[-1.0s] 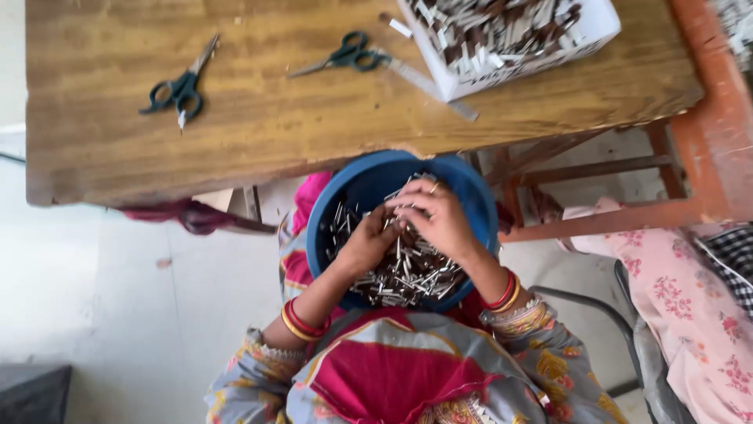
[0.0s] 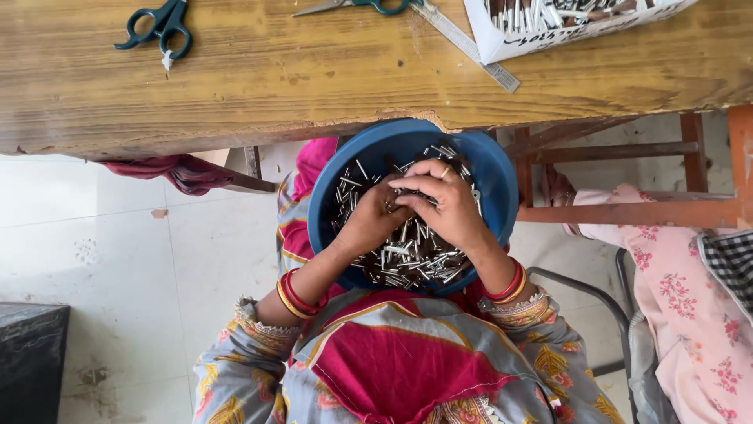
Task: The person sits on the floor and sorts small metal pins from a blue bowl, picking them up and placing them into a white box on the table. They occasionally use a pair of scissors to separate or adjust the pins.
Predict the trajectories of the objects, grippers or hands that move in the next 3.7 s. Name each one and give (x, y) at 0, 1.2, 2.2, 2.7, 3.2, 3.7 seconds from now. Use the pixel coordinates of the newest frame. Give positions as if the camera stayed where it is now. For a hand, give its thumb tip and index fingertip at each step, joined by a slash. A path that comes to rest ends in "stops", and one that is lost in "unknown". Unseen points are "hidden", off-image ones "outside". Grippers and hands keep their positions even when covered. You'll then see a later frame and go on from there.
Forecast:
bunch of small metal pins with brown tips: (397, 200) (388, 192) (390, 211) (392, 235) (381, 209) (371, 213)
left hand: (409, 211)/(408, 192) (403, 201)/(397, 164) (401, 197)/(401, 174) (400, 216)/(405, 186) (377, 190)/(379, 174) (373, 192)/(374, 172)
right hand: (403, 198)/(399, 179) (412, 192)/(406, 173) (397, 219)/(388, 176) (382, 256)/(367, 206) (422, 189)/(416, 174) (413, 195)/(409, 178)

